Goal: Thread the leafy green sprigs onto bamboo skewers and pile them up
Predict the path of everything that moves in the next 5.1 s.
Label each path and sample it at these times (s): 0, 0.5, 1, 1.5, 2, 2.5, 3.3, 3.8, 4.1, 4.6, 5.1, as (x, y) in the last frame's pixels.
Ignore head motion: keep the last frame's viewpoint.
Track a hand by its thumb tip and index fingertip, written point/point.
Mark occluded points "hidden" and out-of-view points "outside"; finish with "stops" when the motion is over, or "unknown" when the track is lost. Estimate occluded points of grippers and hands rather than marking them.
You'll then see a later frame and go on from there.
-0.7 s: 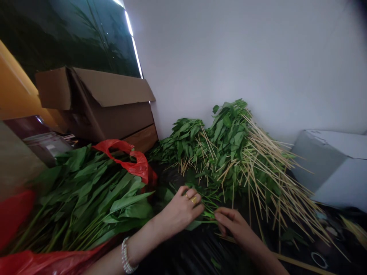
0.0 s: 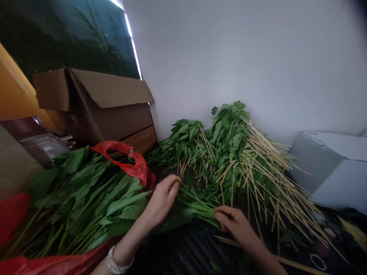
leafy green sprig: (202, 208) (204, 212) (202, 217) (200, 213) (203, 219) (203, 213) (189, 212) (177, 199) (172, 198) (166, 197) (171, 204)
leafy green sprig: hidden hidden hidden hidden hidden hidden (206, 202) (205, 198) (201, 202) (199, 190) (201, 196)
left hand: (181, 184)/(183, 188) (199, 212)/(198, 213) (199, 223)/(196, 217) (188, 189)/(193, 192) (202, 218)/(200, 218) (198, 210)/(197, 211) (192, 209)/(193, 214) (186, 201)/(187, 197) (182, 192)/(184, 198) (176, 191)/(178, 194) (183, 195)/(187, 194)
right hand: (214, 213)/(211, 215) (211, 214)/(208, 218) (210, 220)/(207, 226) (212, 219)/(206, 217) (211, 221)/(206, 215) (214, 219)/(209, 220) (220, 211)/(215, 214) (224, 207)/(218, 204) (219, 208)/(215, 208) (221, 207)/(214, 206) (222, 205)/(216, 206)

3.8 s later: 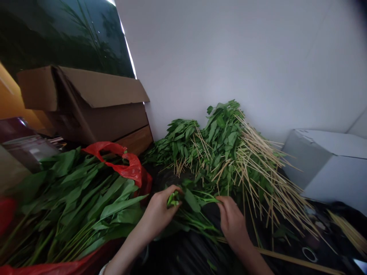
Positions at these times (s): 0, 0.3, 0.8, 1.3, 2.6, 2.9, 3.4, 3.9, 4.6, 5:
leafy green sprig: (173, 200) (167, 199) (161, 198) (166, 205) (175, 231) (197, 260) (193, 219) (184, 201) (199, 221) (192, 210)
leafy green sprig: (201, 198) (197, 202) (195, 190) (197, 196) (201, 195) (200, 194) (201, 206) (197, 199) (200, 201) (199, 205)
left hand: (181, 202)/(183, 198) (178, 193)/(179, 198) (171, 192)/(173, 195) (178, 196)/(182, 195) (186, 222)/(193, 225) (202, 248)/(211, 244) (194, 211)/(198, 208) (191, 203)/(196, 205) (203, 216)/(204, 212) (194, 206)/(195, 206)
right hand: (220, 206)/(214, 203) (215, 207)/(212, 208) (217, 206)/(210, 206) (218, 204)/(212, 206) (213, 207)/(209, 212) (213, 207)/(209, 209) (208, 215)/(204, 220) (205, 212)/(202, 218) (208, 212)/(204, 215) (206, 217)/(206, 226)

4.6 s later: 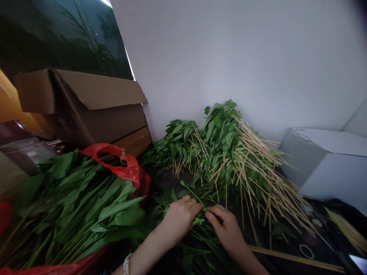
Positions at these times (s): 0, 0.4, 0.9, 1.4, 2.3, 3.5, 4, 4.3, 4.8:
leafy green sprig: (197, 221) (190, 209) (199, 219) (196, 216) (172, 173) hidden hidden hidden hidden
leafy green sprig: (198, 201) (198, 205) (203, 212) (202, 213) hidden hidden hidden hidden hidden
leafy green sprig: hidden hidden hidden hidden (193, 215) (194, 193) (193, 196) (195, 203) (193, 199)
left hand: (201, 215)/(202, 211) (192, 206)/(194, 206) (199, 213)/(205, 212) (199, 218)/(196, 219) (176, 172)/(182, 165) (178, 186)/(180, 184) (187, 196)/(189, 193) (189, 197)/(190, 198) (185, 202)/(191, 200)
right hand: (206, 212)/(202, 215) (204, 217)/(204, 226) (208, 217)/(204, 221) (207, 217)/(205, 223) (207, 219)/(210, 226) (210, 208)/(208, 218) (208, 211)/(208, 221) (207, 212)/(207, 224) (206, 213)/(207, 224)

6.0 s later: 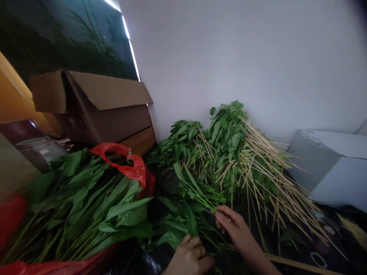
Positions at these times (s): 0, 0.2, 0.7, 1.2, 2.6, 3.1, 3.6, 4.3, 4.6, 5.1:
leafy green sprig: (200, 196) (197, 199) (201, 208) (199, 210) (200, 203) (205, 209) (202, 209) (206, 213) (205, 214) (184, 186)
left hand: (220, 270)/(212, 266) (200, 225)/(205, 223) (197, 209)/(199, 208) (185, 195)/(188, 199) (179, 186)/(183, 189) (202, 213)/(201, 212) (193, 203)/(195, 207) (204, 214)/(203, 215) (202, 216)/(203, 216) (187, 184)/(188, 187)
right hand: (214, 213)/(212, 215) (214, 213)/(210, 215) (214, 214)/(210, 220) (212, 215)/(209, 221) (213, 213)/(211, 216) (213, 216)/(210, 219) (215, 219)/(213, 228) (216, 218)/(212, 223) (217, 220)/(212, 223) (222, 219)/(213, 220)

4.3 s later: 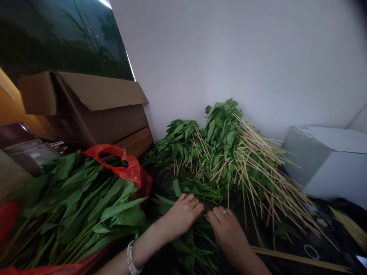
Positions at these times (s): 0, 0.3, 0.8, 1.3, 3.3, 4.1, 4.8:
leafy green sprig: (203, 212) (201, 212) (181, 185) (178, 170) hidden hidden hidden
leafy green sprig: hidden hidden hidden (194, 218) (195, 204) (196, 208) (199, 206)
left hand: (201, 212)/(200, 214) (198, 214)/(199, 215) (183, 183)/(184, 187) (181, 170)/(181, 172) (191, 260)/(195, 260) (187, 203)/(190, 206) (194, 206)/(197, 202)
right hand: (212, 216)/(209, 221) (214, 218)/(208, 221) (218, 217)/(209, 219) (212, 216)/(216, 223) (219, 215)/(213, 212) (215, 222)/(206, 217) (220, 222)/(209, 217)

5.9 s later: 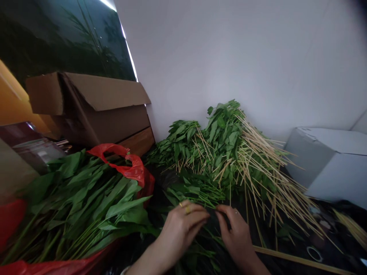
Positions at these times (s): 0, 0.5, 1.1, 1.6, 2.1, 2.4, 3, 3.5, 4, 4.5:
leafy green sprig: (199, 202) (204, 209) (204, 205) (204, 201) (203, 209) (203, 212) (205, 211) (208, 208) (212, 209) (183, 184)
left hand: (207, 223)/(214, 222) (200, 209)/(200, 207) (198, 203)/(197, 206) (197, 197)/(200, 200) (199, 194)/(204, 198) (202, 211)/(206, 215) (184, 186)/(187, 189) (207, 214)/(209, 213) (212, 212)/(212, 218) (188, 187)/(187, 186)
right hand: (219, 214)/(216, 211) (220, 218)/(211, 215) (215, 214)/(211, 211) (215, 213)/(210, 209) (217, 214)/(210, 209) (217, 216)/(207, 210) (213, 217)/(209, 219) (217, 216)/(210, 218) (220, 209)/(219, 221) (212, 226)/(212, 230)

